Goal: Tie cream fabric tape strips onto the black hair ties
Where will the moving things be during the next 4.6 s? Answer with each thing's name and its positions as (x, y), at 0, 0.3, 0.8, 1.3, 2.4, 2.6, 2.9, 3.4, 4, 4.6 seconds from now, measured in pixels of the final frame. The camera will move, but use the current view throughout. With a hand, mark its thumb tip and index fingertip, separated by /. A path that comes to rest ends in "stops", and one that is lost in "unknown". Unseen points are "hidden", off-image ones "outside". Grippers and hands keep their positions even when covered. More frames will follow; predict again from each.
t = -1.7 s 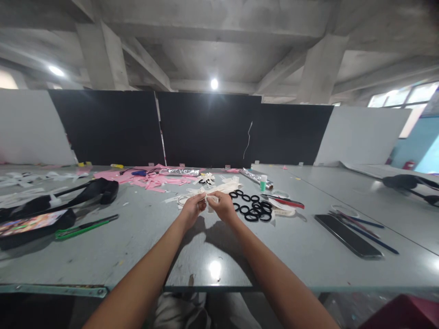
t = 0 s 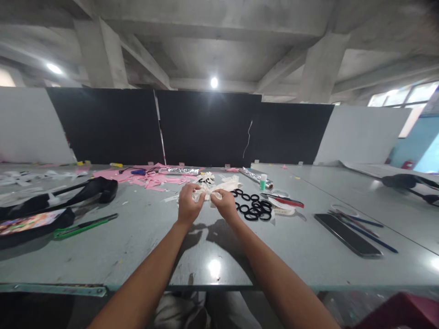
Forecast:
left hand: (206, 194)/(202, 189) (208, 197)/(211, 195) (209, 198)/(211, 197) (208, 197)/(209, 198) (209, 197)/(210, 198) (209, 197)/(210, 199) (208, 198)/(210, 200) (206, 194)/(207, 195) (208, 196)/(210, 196) (204, 194)/(204, 194)

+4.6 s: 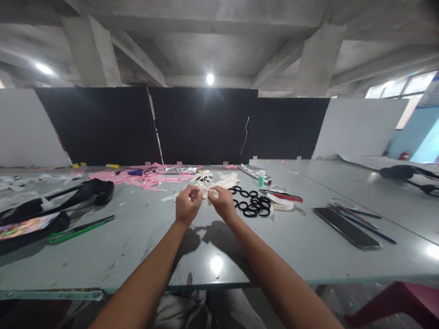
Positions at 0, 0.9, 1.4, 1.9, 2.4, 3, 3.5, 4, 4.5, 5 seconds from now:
cream fabric tape strip: (207, 193) (207, 195) (208, 194) (208, 195) (207, 195) (206, 194) (206, 196) (197, 197) stops
left hand: (201, 192)/(200, 193) (205, 195)/(205, 195) (205, 194)/(205, 195) (205, 195)/(206, 195) (205, 195)/(204, 197) (200, 191)/(199, 192) (202, 194)/(202, 197) (175, 192)/(179, 190) (198, 190)/(198, 196) (194, 190)/(194, 196)
right hand: (210, 192)/(207, 192) (208, 194)/(207, 194) (208, 193)/(206, 191) (208, 195)/(207, 194) (207, 195)/(206, 195) (210, 192)/(209, 192) (208, 195)/(206, 194) (213, 193)/(210, 193) (205, 200)/(204, 198) (237, 194)/(236, 192)

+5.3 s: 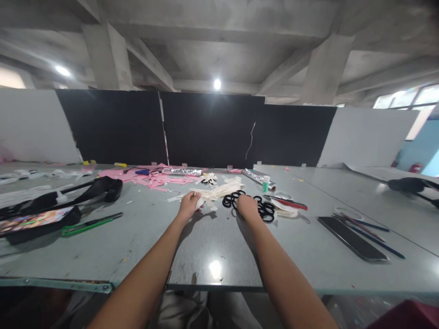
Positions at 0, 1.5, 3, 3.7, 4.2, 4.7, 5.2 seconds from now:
cream fabric tape strip: (202, 203) (204, 205) (208, 206) (206, 203) (208, 203) (212, 202) (209, 206)
black hair tie: (237, 203) (210, 206) (214, 206) (210, 201) (213, 203) (210, 204) (210, 205)
left hand: (202, 193)/(201, 197) (206, 203)/(207, 198) (212, 202)/(213, 207) (208, 197)/(210, 201) (210, 202)/(207, 200) (210, 202)/(211, 199) (212, 200)/(209, 203)
right hand: (239, 202)/(239, 202) (212, 201)/(210, 201) (213, 201)/(211, 200) (220, 196)/(216, 193) (209, 204)/(210, 201) (215, 200)/(217, 200) (211, 204)/(213, 205)

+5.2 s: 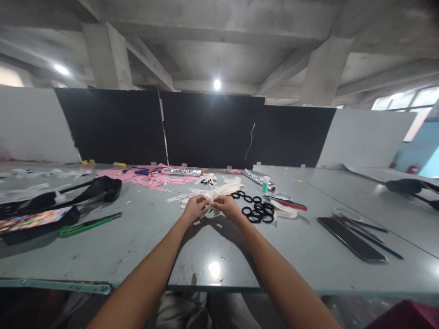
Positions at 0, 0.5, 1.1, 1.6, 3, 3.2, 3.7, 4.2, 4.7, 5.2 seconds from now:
cream fabric tape strip: (209, 207) (208, 213) (209, 209) (210, 175) stops
black hair tie: (210, 206) (209, 207) (211, 205) (213, 181) hidden hidden hidden hidden hidden hidden
left hand: (212, 200)/(209, 204) (212, 199)/(210, 202) (210, 199)/(210, 198) (198, 196)/(200, 195) (201, 191)/(202, 188) (210, 195)/(209, 189) (203, 195)/(206, 195) (209, 201)/(210, 195) (200, 188)/(202, 189) (187, 183)/(191, 184)
right hand: (212, 205)/(214, 206) (211, 208)/(212, 210) (211, 208)/(210, 208) (215, 178)/(215, 178) (213, 184)/(213, 186) (216, 193)/(216, 195) (213, 197)/(211, 197) (210, 198)/(209, 196) (213, 205)/(213, 207) (214, 198)/(210, 198)

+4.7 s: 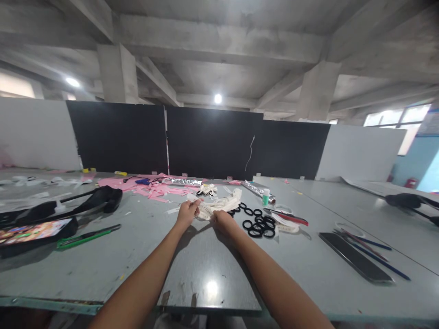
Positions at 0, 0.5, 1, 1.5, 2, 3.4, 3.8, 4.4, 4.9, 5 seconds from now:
left hand: (201, 200)/(203, 201) (189, 195)/(192, 196) (182, 201)/(184, 200) (212, 215)/(212, 213) (213, 214)/(209, 220) (211, 214)/(209, 218) (210, 214)/(208, 217) (210, 213)/(209, 216) stops
right hand: (213, 217)/(213, 220) (214, 211)/(211, 210) (214, 208)/(212, 208) (214, 211)/(212, 209) (214, 211)/(212, 211) (215, 210)/(213, 211) (214, 210)/(213, 215) stops

